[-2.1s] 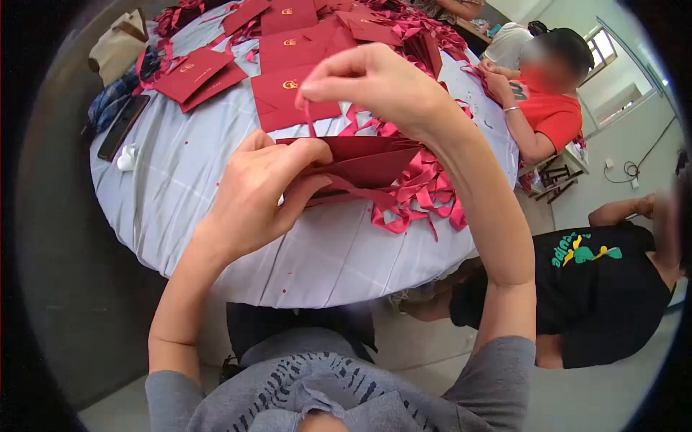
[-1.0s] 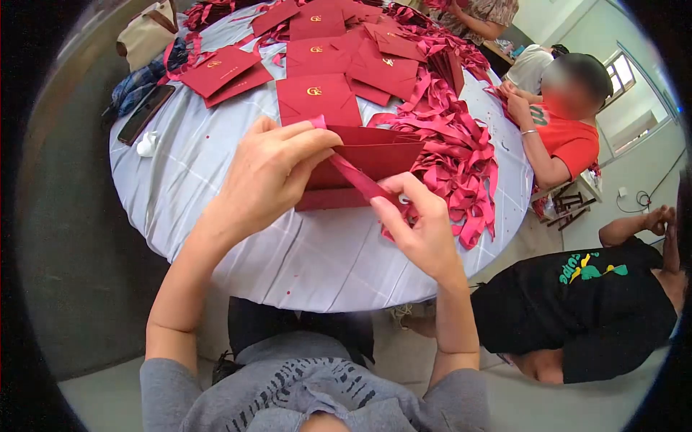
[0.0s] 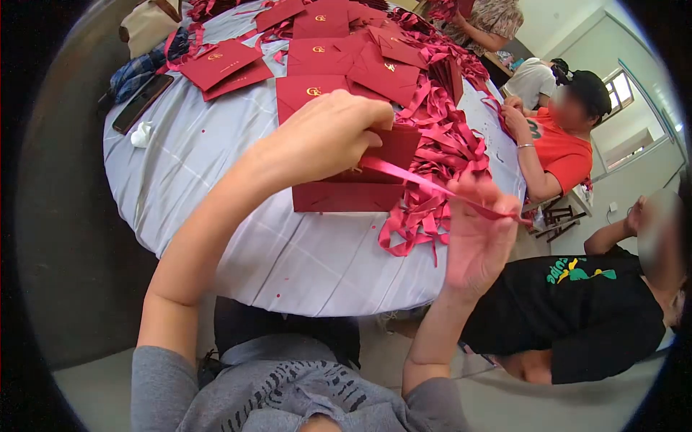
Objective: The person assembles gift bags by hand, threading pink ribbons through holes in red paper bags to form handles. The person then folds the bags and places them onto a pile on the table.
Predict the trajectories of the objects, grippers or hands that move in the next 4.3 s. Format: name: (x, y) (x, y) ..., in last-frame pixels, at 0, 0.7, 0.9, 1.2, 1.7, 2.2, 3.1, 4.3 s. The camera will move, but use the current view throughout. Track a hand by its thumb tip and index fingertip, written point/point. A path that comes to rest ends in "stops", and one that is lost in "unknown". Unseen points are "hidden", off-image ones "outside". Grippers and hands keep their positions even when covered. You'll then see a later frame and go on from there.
red paper gift bag: (355, 175) (347, 188) (347, 187) (347, 184) (359, 189) (369, 189) (388, 198) (402, 196)
pink ribbon: (427, 184) (360, 196) (363, 197) (361, 191) (408, 179) (408, 179) (393, 231) (422, 146)
left hand: (373, 138)/(375, 127) (367, 142)/(374, 139) (369, 144)/(373, 142) (369, 145)/(376, 137) (372, 153)/(382, 140) (377, 161)/(387, 150) (380, 190)/(393, 169) (388, 190)/(390, 176)
right hand: (510, 220)/(495, 207) (398, 161)/(398, 167) (388, 162)/(393, 173) (387, 161)/(394, 171) (391, 160)/(402, 170) (392, 159)/(402, 160) (409, 176)/(413, 174) (448, 124)/(409, 133)

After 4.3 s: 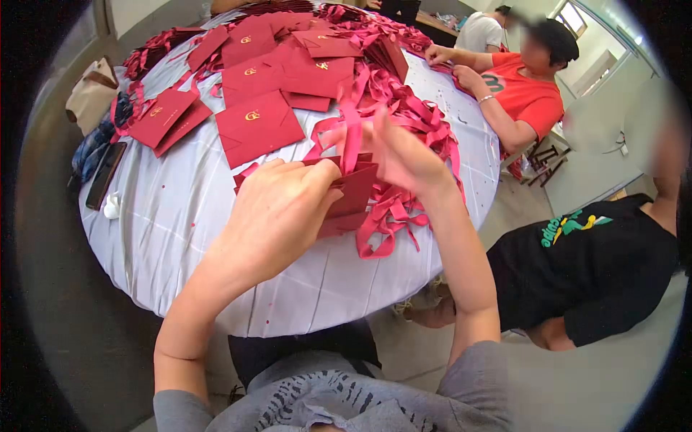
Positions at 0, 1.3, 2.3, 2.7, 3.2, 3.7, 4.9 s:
red paper gift bag: (344, 198) (279, 232) (262, 225) (244, 240) (247, 243) (239, 249) (237, 214)
pink ribbon: (351, 140) (286, 185) (166, 184) (266, 190) (271, 196) (266, 189) hidden
pink ribbon: hidden hidden hidden (299, 168) (301, 136) (304, 181) (255, 143)
left hand: (327, 197)/(325, 183) (246, 151)/(241, 161) (208, 197)/(216, 181) (206, 229)/(189, 218) (210, 218)/(209, 201) (208, 216)/(204, 200) (187, 205)/(188, 188)
right hand: (372, 109)/(335, 132) (307, 148)/(306, 164) (158, 153)/(178, 124) (304, 170)/(295, 157) (307, 145)/(312, 138) (278, 195)/(290, 174) (200, 104)/(208, 110)

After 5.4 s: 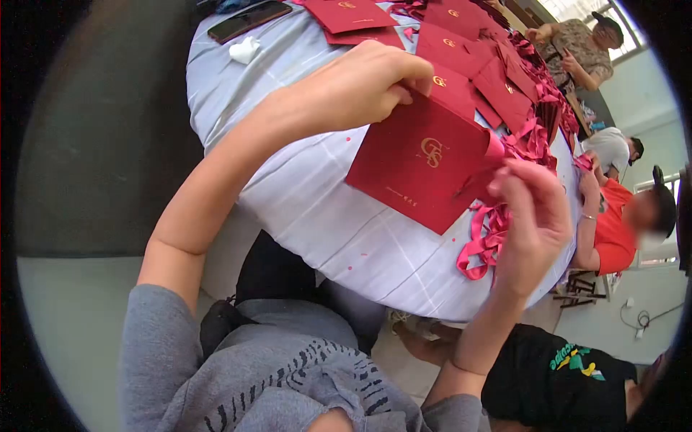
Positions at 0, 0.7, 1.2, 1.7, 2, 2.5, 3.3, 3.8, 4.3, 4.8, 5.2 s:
red paper gift bag: (424, 160) (430, 165) (426, 172) (423, 164) (422, 165) (424, 174) (468, 184) (468, 185) (492, 204) (471, 193) (480, 193)
pink ribbon: (493, 146) (483, 119) (483, 126) (501, 129) (501, 125) (506, 144) hidden hidden hidden hidden hidden
pink ribbon: (481, 181) (472, 159) (464, 160) (461, 162) (461, 156) (464, 171) (467, 196) (464, 194) (476, 191) (477, 126) (469, 215)
left hand: (408, 93)/(418, 86) (424, 114)/(430, 117) (425, 118)/(430, 121) (434, 124)/(439, 114) (434, 123)/(441, 113) (434, 129)/(444, 122) (455, 160)/(474, 142) (456, 170)/(476, 150) (458, 190)/(496, 178) (460, 179)/(479, 171) (457, 151)/(488, 152)
right hand: (505, 179)/(513, 163) (449, 133)/(456, 132) (445, 142)/(453, 143) (450, 144)/(458, 145) (449, 139)/(458, 141) (450, 150)/(458, 149) (484, 151)/(490, 162) (478, 139)/(470, 143) (515, 62)/(501, 69) (486, 196)/(507, 200) (469, 255)/(475, 245)

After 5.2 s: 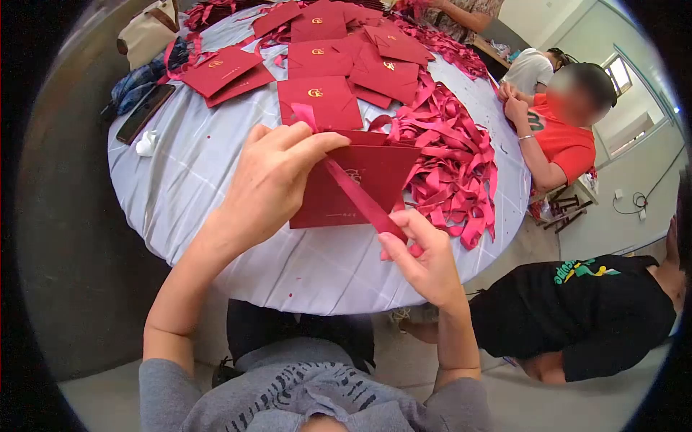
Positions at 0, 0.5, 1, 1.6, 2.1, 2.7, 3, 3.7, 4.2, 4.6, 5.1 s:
red paper gift bag: (351, 181) (357, 191) (354, 182) (353, 194) (377, 192) (383, 195) (382, 199) (388, 199) (385, 203) (394, 208) (406, 205)
pink ribbon: (365, 203) (409, 193) (375, 195) (359, 197) (403, 213) (412, 194) (427, 189) (417, 195) (420, 201) (421, 203) (434, 140)
left hand: (312, 157)/(341, 141) (351, 152)/(359, 139) (361, 144)/(365, 133) (367, 158)/(374, 144) (369, 179)/(387, 162) (373, 176)/(394, 155) (376, 183)/(398, 162) (379, 182)/(396, 159) (378, 185)/(390, 161) (389, 190)/(398, 175) (390, 198)/(400, 188)
right hand: (382, 239)/(386, 228) (472, 228)/(477, 218) (450, 181)/(440, 165) (388, 167)/(391, 175) (399, 179)/(403, 191) (401, 169)/(398, 172) (408, 177)/(427, 158) (408, 181)/(421, 155) (407, 174)/(407, 169) (404, 171)/(413, 169) (466, 91)/(452, 94)

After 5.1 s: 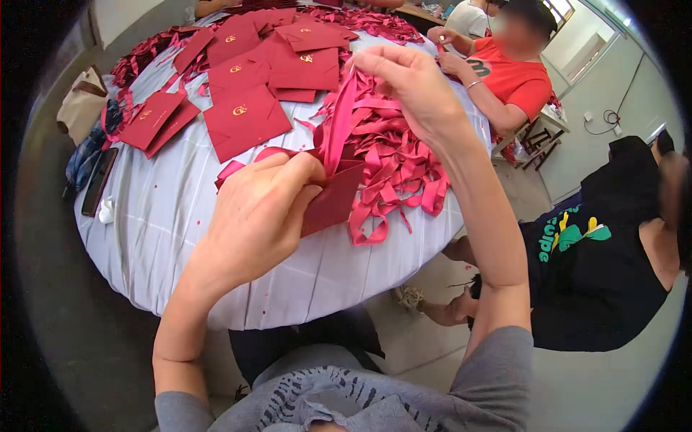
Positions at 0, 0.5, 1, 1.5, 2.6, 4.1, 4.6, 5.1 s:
red paper gift bag: (324, 197) (328, 195) (328, 190) (277, 198) (265, 234) (170, 112) (175, 134) (166, 134)
pink ribbon: (341, 119) (333, 138) (337, 117) (267, 168) (250, 185) (150, 98) (152, 115) (142, 117)
left hand: (307, 194)/(311, 182) (317, 191)/(308, 183) (314, 193)/(303, 188) (191, 187)/(216, 212) (209, 165)/(217, 160) (147, 120)/(119, 115) (143, 145)/(119, 136) (185, 150)/(169, 119)
right hand: (356, 57)/(346, 65) (354, 76)/(350, 125) (317, 131)/(307, 140) (290, 109)/(288, 127) (265, 149)/(267, 157) (269, 168)/(258, 164) (266, 170)/(253, 167) outside/(429, 427)

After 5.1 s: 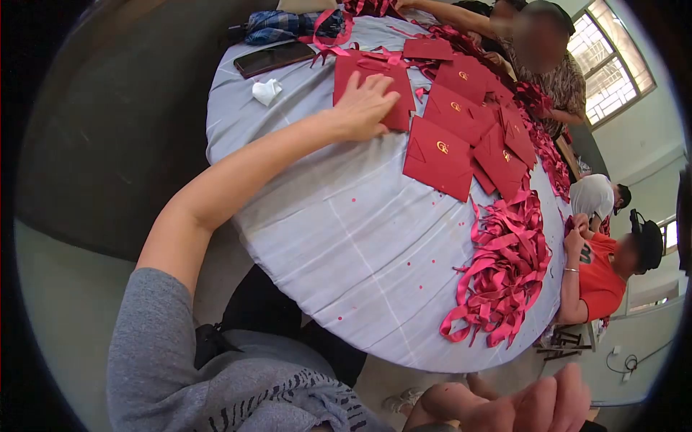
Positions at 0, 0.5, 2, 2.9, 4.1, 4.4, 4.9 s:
red paper gift bag: (372, 95) (367, 82) (367, 82) (367, 82) (367, 82) (367, 82) hidden
red paper gift bag: (439, 158) (440, 162) (495, 321) (483, 296) (459, 150) (439, 131) (448, 138)
pink ribbon: hidden hidden hidden hidden (558, 242) (425, 234) (438, 245)
left hand: (384, 130)/(396, 94) (426, 146)/(421, 125) (447, 265)/(471, 269) (429, 231)/(440, 230) (403, 122)/(403, 112) (394, 117)/(397, 108) (393, 117)/(397, 103)
right hand: outside outside (473, 310)/(483, 307) (475, 296)/(484, 296) (573, 242)/(578, 230) (460, 257)/(465, 241) (377, 202)/(385, 197)

